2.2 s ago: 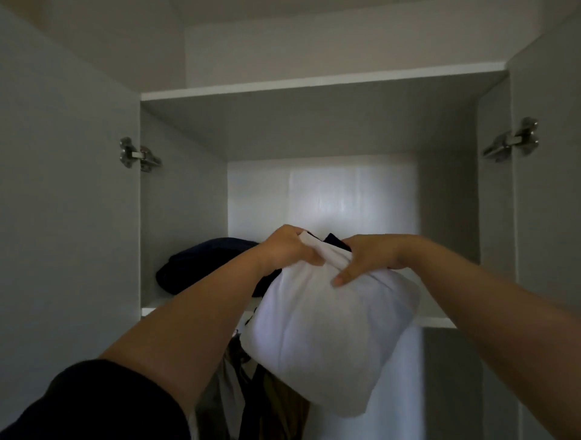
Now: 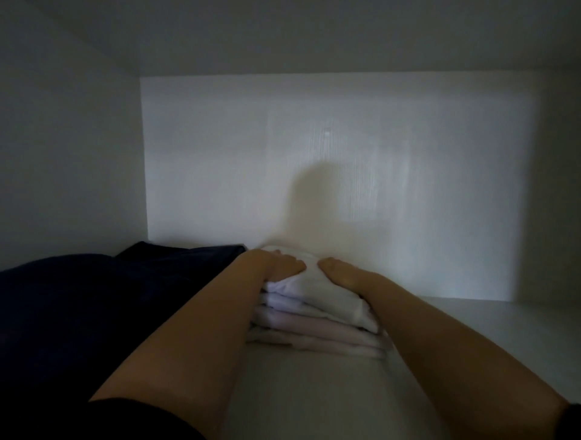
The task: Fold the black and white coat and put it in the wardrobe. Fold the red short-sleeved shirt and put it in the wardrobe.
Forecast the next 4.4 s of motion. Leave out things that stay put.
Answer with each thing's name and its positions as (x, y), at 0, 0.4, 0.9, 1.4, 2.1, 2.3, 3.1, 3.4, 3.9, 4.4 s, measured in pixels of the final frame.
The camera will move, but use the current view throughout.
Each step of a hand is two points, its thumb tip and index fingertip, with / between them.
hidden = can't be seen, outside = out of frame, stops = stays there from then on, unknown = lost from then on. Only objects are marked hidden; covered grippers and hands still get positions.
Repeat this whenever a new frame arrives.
left hand: (296, 262)/(292, 252) (294, 262)/(287, 258) (289, 280)/(283, 238) unknown
right hand: (320, 262)/(321, 264) (320, 266)/(320, 262) (343, 278)/(352, 254) unknown

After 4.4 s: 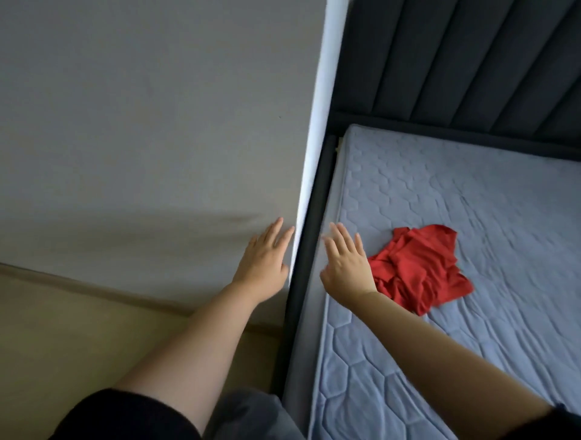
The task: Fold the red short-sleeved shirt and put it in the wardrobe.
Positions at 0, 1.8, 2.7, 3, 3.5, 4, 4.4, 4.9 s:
red short-sleeved polo shirt: (418, 268) (306, 270) (90, 271) (56, 290) (88, 274) (28, 333) (88, 302) (121, 323)
left hand: (283, 257)/(291, 220) (291, 217)/(293, 223) outside outside outside outside outside outside
right hand: (330, 265)/(326, 233) (335, 242)/(330, 239) outside outside outside outside outside (68, 183)/(37, 167)

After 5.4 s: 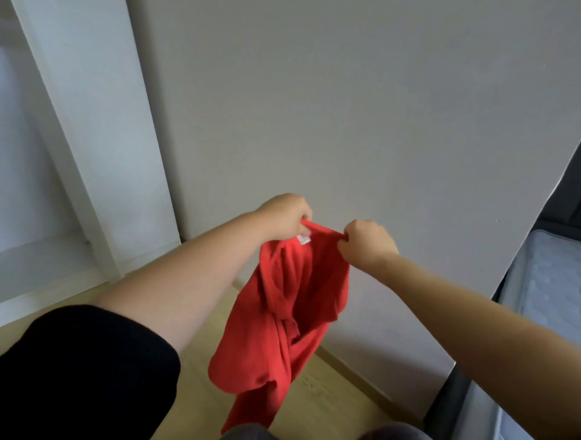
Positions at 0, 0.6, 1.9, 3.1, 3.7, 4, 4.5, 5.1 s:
red short-sleeved polo shirt: (280, 322) (324, 329) (319, 327) outside outside outside outside outside
left hand: (305, 230)/(300, 231) (277, 231)/(281, 246) (288, 238)/(278, 241) outside (556, 347)/(546, 346) outside/(572, 301) outside/(512, 427) outside
right hand: (346, 242)/(353, 245) (368, 233)/(367, 258) (350, 260)/(359, 256) unknown

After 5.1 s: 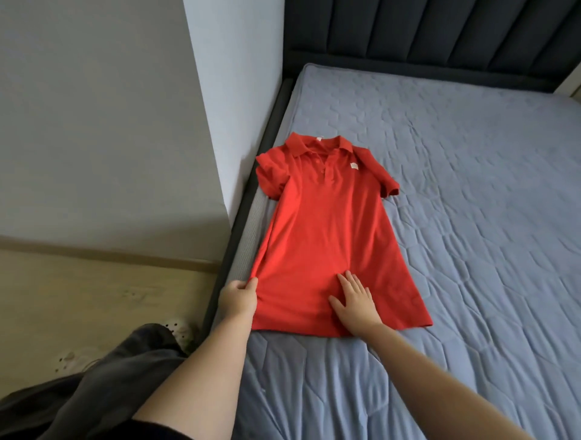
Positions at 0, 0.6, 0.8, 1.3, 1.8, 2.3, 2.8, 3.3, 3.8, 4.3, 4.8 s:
red short-sleeved polo shirt: (327, 231) (334, 231) (336, 231) (335, 232) (343, 235) (338, 238) (337, 247) (336, 247) (334, 239) (323, 250) (323, 240)
left hand: (255, 279)/(249, 285) (272, 297)/(275, 294) (260, 288)/(268, 288) (237, 295)/(247, 293) (226, 295)/(238, 286) (229, 303)/(238, 298) (213, 322)/(221, 323) (219, 321)/(215, 317) (269, 273)/(269, 248) (257, 210)/(263, 208) (261, 181)/(260, 183)
right hand: (330, 294)/(339, 270) (411, 309)/(408, 299) (406, 293)/(402, 286) (435, 300)/(427, 292) (472, 326)/(456, 303) (441, 325)/(442, 313) (453, 342)/(460, 335) (402, 328)/(416, 308) (324, 261)/(337, 244) (294, 229)/(322, 217) (294, 229)/(320, 215)

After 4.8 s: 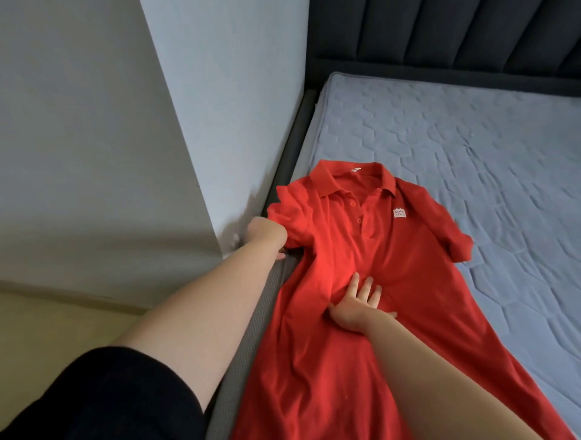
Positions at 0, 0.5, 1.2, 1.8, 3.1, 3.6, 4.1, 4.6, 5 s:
red short-sleeved polo shirt: (363, 318) (361, 320) (369, 318) (363, 333) (374, 347) (360, 330) (368, 325) (382, 324) (379, 323)
left hand: (276, 230)/(275, 230) (267, 225)/(254, 239) (309, 238)/(323, 225) (283, 280)/(271, 302) (248, 336)/(254, 307) (285, 275)/(276, 271) (328, 282)/(329, 241) (349, 312)/(355, 278) (348, 311)/(353, 278)
right hand: (320, 296)/(356, 273) (317, 296)/(357, 272) (317, 296)/(356, 271) (317, 294)/(357, 270) (351, 375)/(362, 346) (336, 253)/(333, 261) (396, 257)/(392, 255) (442, 241)/(451, 250) (495, 214)/(499, 213)

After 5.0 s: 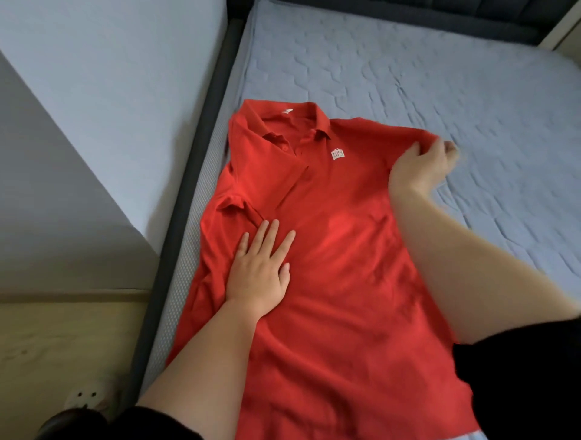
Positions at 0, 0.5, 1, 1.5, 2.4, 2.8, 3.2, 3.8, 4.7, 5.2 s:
red short-sleeved polo shirt: (318, 268) (312, 271) (308, 273) (312, 273) (317, 263) (309, 253) (296, 247) (311, 241) (317, 311) (322, 313)
left hand: (286, 261)/(290, 226) (286, 260)/(290, 226) (286, 262)/(290, 227) (302, 214)/(296, 227) (322, 213)/(327, 212) (302, 175)/(299, 189) (248, 153)/(229, 145) (248, 139)/(257, 132) (255, 261)/(242, 259) (229, 255)/(227, 242)
right hand: (422, 147)/(425, 147) (376, 202)/(381, 150) (329, 175)/(338, 163) (355, 209)/(352, 210) (376, 195)/(368, 205) (371, 182)/(359, 204) (348, 156)/(346, 173) (358, 167)/(357, 153) (375, 252)/(391, 263) (387, 232)/(383, 224)

